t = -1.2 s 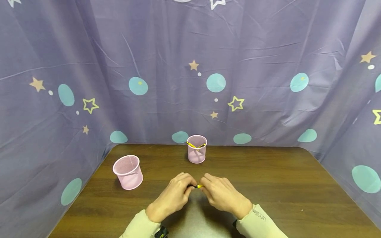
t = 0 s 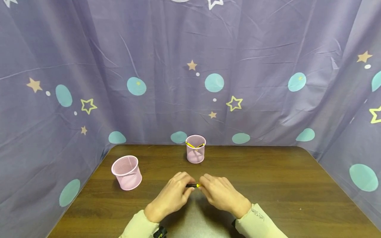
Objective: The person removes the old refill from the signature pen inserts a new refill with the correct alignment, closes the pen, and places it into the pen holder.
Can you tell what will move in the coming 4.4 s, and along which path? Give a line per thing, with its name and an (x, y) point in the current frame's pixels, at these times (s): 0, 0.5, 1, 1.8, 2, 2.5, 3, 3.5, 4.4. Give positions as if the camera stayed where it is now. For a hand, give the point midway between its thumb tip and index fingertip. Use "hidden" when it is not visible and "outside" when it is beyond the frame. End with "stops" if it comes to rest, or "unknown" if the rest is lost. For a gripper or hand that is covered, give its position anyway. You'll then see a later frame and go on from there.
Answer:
yellow and black pen: (199, 186) (200, 186) (200, 186) (200, 186) (200, 186) (200, 187) (199, 188) (198, 184) (198, 172)
left hand: (190, 186) (189, 186) (189, 187) (189, 187) (189, 188) (189, 188) (188, 189) (187, 187) (184, 178)
right hand: (197, 188) (197, 189) (198, 187) (197, 188) (197, 189) (199, 189) (197, 190) (195, 186) (195, 179)

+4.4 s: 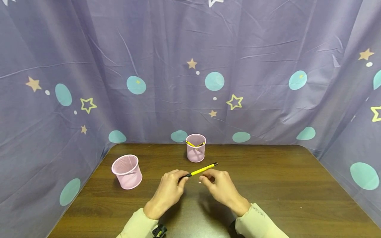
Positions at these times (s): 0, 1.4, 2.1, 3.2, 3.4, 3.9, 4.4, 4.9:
yellow and black pen: (198, 171) (204, 170) (216, 156) (214, 136) (213, 134) (205, 135) (201, 139) (200, 142)
left hand: (185, 177) (189, 183) (186, 163) (189, 149) (190, 148) stops
right hand: (196, 178) (206, 164) (216, 152) (215, 134) (212, 132) (203, 133) (199, 136) (199, 137)

